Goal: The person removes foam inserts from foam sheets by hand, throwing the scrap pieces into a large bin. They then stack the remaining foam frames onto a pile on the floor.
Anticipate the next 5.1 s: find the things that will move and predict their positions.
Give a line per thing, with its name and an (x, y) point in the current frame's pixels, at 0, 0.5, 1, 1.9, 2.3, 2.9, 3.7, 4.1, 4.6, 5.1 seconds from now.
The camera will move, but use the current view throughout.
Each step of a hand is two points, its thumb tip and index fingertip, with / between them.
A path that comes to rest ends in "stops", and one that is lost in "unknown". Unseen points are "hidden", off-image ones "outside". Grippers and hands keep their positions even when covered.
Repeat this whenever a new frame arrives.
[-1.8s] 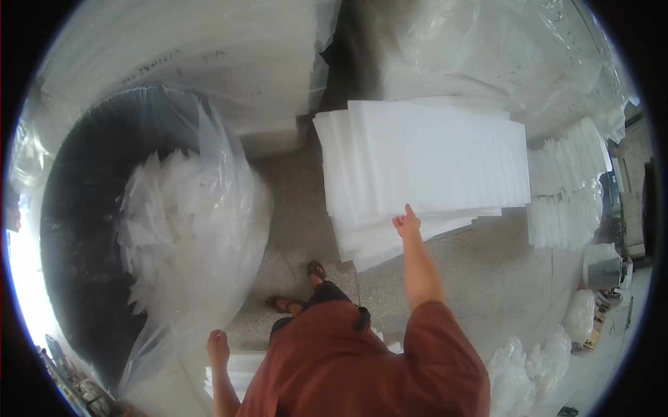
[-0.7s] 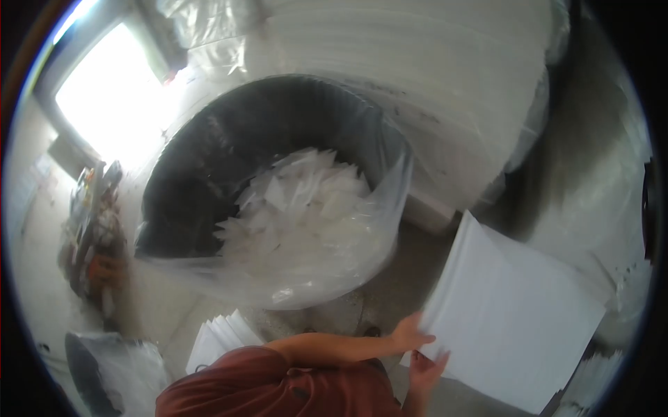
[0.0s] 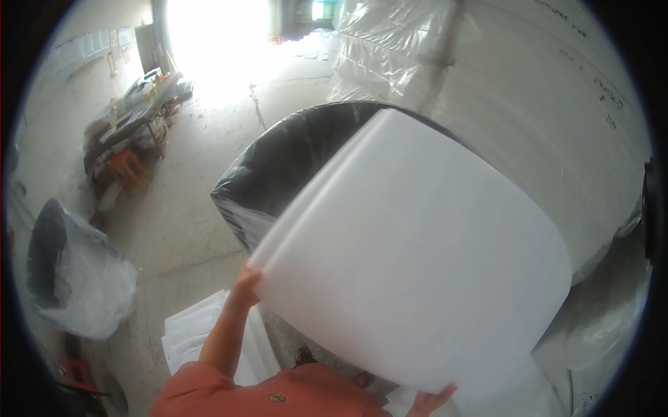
bunch of white die-cut foam sheets: (417, 255) (254, 252) (280, 269) (307, 264) (313, 274) (297, 243) (318, 279) (327, 273) (310, 276) (286, 286)
white foam insert piece: hidden hidden hidden (286, 278) (381, 220) hidden hidden hidden hidden hidden
left hand: (262, 275)/(270, 255) (184, 316)/(186, 304) (212, 332)/(224, 308) (224, 326)/(245, 299) (213, 320)/(227, 299) (218, 326)/(238, 301) (220, 325)/(240, 303) (234, 327)/(257, 306) (204, 323)/(215, 301) (180, 353)/(190, 329)
right hand: (453, 383)/(448, 370) (357, 288)/(345, 283) (343, 342)/(333, 325) (305, 295)/(300, 273) (385, 240)/(371, 236) (330, 287)/(315, 273) (349, 267)/(335, 257) (296, 220)/(326, 189) (396, 244)/(381, 252) (364, 320)/(347, 320)

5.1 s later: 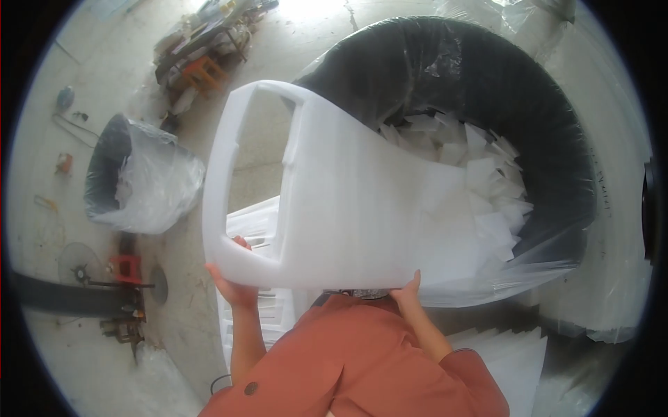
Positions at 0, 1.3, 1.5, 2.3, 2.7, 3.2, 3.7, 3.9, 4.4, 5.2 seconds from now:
bunch of white die-cut foam sheets: (344, 208) (414, 214) (403, 212) (381, 237) (386, 236) (384, 228) (400, 210) (421, 215) (414, 204) (434, 209)
white foam insert piece: hidden hidden hidden hidden (349, 253) (445, 214) hidden hidden hidden hidden
white foam insert piece: hidden hidden hidden hidden hidden hidden (363, 211) (394, 228) hidden hidden
left hand: (205, 265)/(223, 240) (371, 274)/(369, 269) (339, 269)/(335, 252) (339, 283)/(340, 263) (329, 253)/(335, 251) (332, 216)/(331, 215) (340, 191)/(339, 190) (336, 191)/(337, 190) (333, 186)/(335, 187) (361, 209)/(361, 210)
right hand: (418, 268)/(400, 262) (502, 257)/(489, 248) (485, 262)/(476, 256) (363, 303)/(380, 258) (354, 281)/(358, 258) (420, 244)/(438, 229) (369, 249)/(382, 219) (399, 252)/(409, 224) (386, 213)/(391, 187) (376, 164)/(416, 135)

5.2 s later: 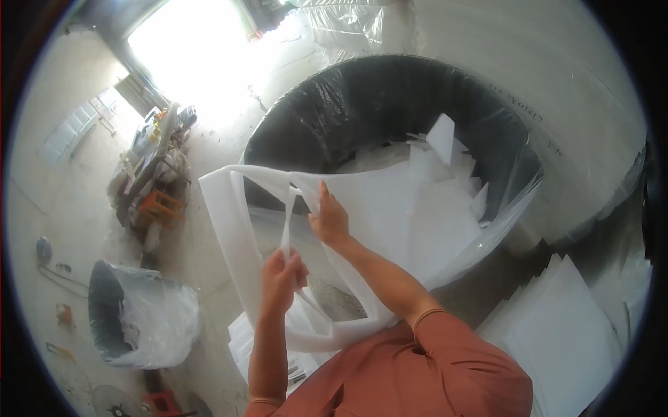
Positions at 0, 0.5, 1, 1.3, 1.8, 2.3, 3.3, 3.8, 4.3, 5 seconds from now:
bunch of white die-cut foam sheets: (360, 229) (354, 241) (318, 260) (331, 260) (323, 250) (324, 262) (348, 222) (334, 196) (299, 207) (289, 143)
white foam insert piece: hidden hidden hidden hidden (327, 263) (318, 279) hidden hidden hidden hidden
white foam insert piece: hidden hidden hidden hidden hidden hidden hidden (318, 176) (344, 153) hidden
left hand: (298, 257)/(299, 258) (242, 239)/(248, 236) (248, 281)/(222, 279) (317, 295)/(317, 291) (320, 297)/(323, 277) (305, 260)/(308, 260) (304, 229)/(304, 219) (297, 211)/(301, 203) (285, 178)/(287, 165) (215, 147)/(211, 131)
right hand: (305, 222)/(322, 185) (422, 239)/(420, 246) (394, 262)/(380, 267) (399, 261)/(387, 265) (341, 293)/(345, 258) (334, 289)/(332, 273) (394, 190)/(393, 189) (317, 210)/(320, 182) (384, 182)/(360, 164) (390, 210)/(384, 236)

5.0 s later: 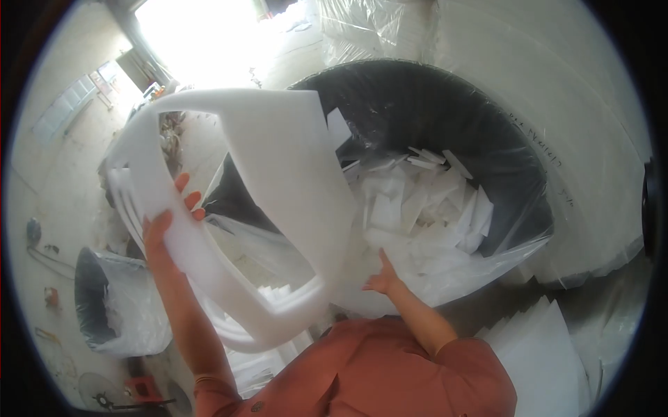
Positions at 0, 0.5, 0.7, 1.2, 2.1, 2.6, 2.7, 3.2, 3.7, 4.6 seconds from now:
bunch of white die-cut foam sheets: (261, 198) (274, 237) (284, 251) (279, 254) (284, 264) (272, 252) (276, 254) (264, 251) (259, 262) (271, 255)
white foam insert piece: hidden hidden hidden hidden hidden hidden hidden hidden (276, 260) (382, 171)
left hand: (167, 213)/(167, 178) (224, 248)/(201, 238) (287, 272)/(292, 269) (296, 296)/(291, 279) (268, 263)/(266, 263) (252, 248)/(264, 249) (254, 242)/(262, 242) (273, 241)/(272, 233) (242, 224)/(244, 225) (237, 231)/(237, 222)
right hand: (380, 249)/(370, 271) (355, 248)/(339, 248) (363, 255)/(344, 257) (330, 308)/(340, 292) (355, 216)/(359, 213) (301, 272)/(288, 252) (298, 274)/(287, 255) (292, 254)/(290, 211) (299, 282)/(288, 262) (384, 187)/(366, 189)

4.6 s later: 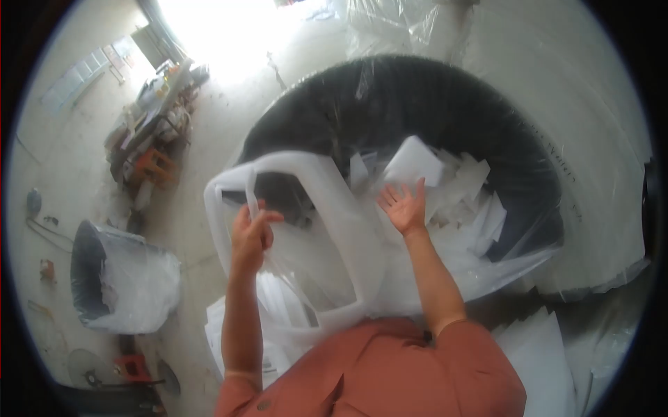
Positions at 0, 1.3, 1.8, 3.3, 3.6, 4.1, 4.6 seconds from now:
bunch of white die-cut foam sheets: (297, 240) (303, 234) (293, 241) (314, 234) (310, 221) (307, 238) (309, 230)
white foam insert piece: hidden hidden hidden hidden (300, 198) (307, 194) (344, 198)
left hand: (264, 211)/(263, 202) (322, 264)/(320, 254) (323, 275)/(323, 251) (319, 280)/(322, 260) (329, 278)/(331, 260) (256, 206)/(277, 191) (281, 205)/(291, 182)
right hand: (414, 181)/(394, 181) (364, 290)/(369, 265) (372, 251)/(372, 237) (320, 229)/(313, 199) (324, 205)/(317, 193) (334, 213)/(325, 200) (354, 219)/(354, 198)

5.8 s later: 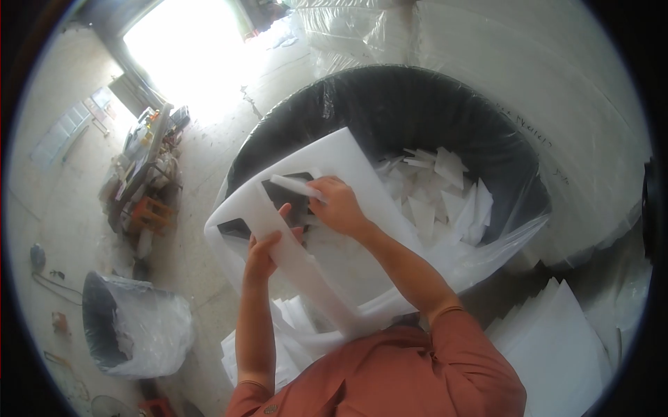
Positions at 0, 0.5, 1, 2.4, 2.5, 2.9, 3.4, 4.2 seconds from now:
bunch of white die-cut foam sheets: (308, 245) (284, 253) (298, 270) (292, 263) (291, 260) (294, 250) (287, 256) (279, 261)
white foam insert piece: hidden hidden hidden (393, 229) (425, 200) hidden hidden hidden
white foam insert piece: hidden hidden hidden hidden hidden (321, 254) (407, 198) hidden
left hand: (278, 235)/(275, 206) (216, 221)/(220, 196) (259, 238)/(250, 230) (303, 261)/(305, 259) (306, 258)/(307, 256) (305, 258)/(308, 255) (296, 242)/(296, 240) (276, 223)/(276, 222)
right hand: (311, 198)/(310, 182) (374, 254)/(376, 242) (377, 280)/(371, 279) (401, 239)/(402, 227) (414, 223)/(413, 217) (342, 266)/(333, 246) (410, 197)/(403, 190) (318, 286)/(306, 264)

